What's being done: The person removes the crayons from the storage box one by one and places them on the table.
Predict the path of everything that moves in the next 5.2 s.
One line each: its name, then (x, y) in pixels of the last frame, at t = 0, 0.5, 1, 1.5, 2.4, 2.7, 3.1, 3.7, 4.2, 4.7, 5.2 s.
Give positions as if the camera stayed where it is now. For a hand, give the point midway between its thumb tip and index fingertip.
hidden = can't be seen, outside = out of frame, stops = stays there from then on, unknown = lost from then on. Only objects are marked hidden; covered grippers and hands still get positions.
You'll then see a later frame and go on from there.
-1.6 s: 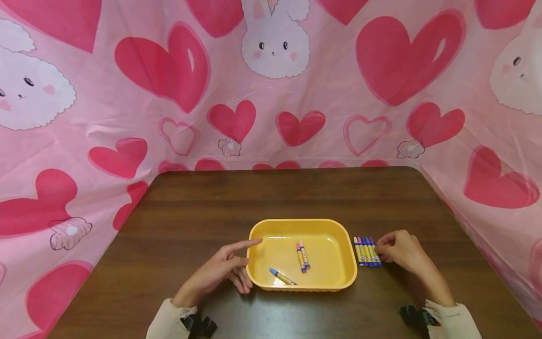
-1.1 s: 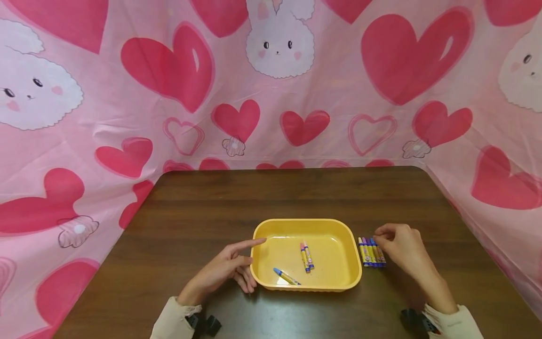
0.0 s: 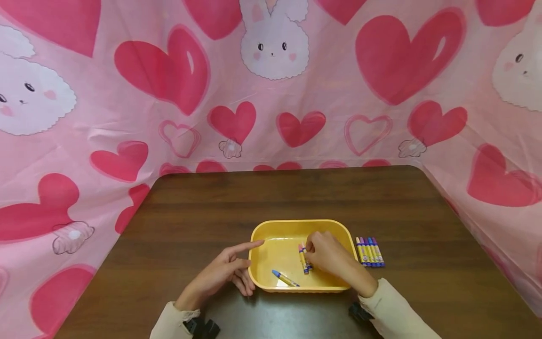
peach crayon with yellow wrapper: (307, 257) (307, 257) (308, 253) (320, 237) (379, 236) (383, 245) (384, 251) stops
right hand: (309, 256) (308, 263) (313, 258) (323, 241) (381, 240) (386, 248) (387, 254) (386, 255) (389, 249) (382, 239) (345, 232)

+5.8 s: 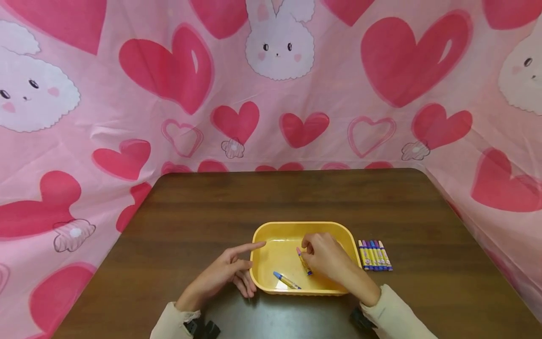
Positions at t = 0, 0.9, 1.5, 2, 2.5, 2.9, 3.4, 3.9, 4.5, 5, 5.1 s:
pink crayon with yellow wrapper: (304, 261) (305, 260) (305, 260) (312, 256) (349, 245) (381, 240) (390, 250) (390, 253) stops
right hand: (303, 254) (306, 264) (304, 263) (311, 260) (350, 247) (382, 240) (391, 250) (393, 254) (395, 255) (394, 252) (393, 250)

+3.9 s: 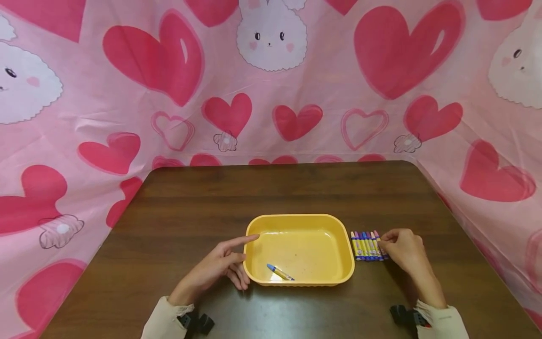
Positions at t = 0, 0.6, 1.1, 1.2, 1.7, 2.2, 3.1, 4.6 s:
light blue crayon with yellow wrapper: (279, 272) (279, 272) (279, 272) (279, 272) (279, 272) (279, 272) (280, 273) (301, 247)
right hand: (384, 246) (386, 246) (385, 244) (385, 241) (364, 225) (307, 234) (278, 275) (297, 247)

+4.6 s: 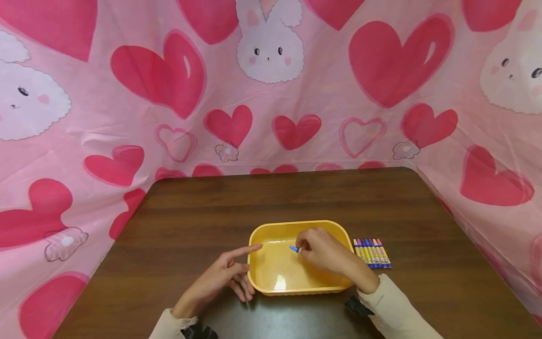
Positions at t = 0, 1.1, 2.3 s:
light blue crayon with yellow wrapper: (303, 254) (358, 232) (389, 249)
right hand: (299, 255) (356, 230) (390, 247)

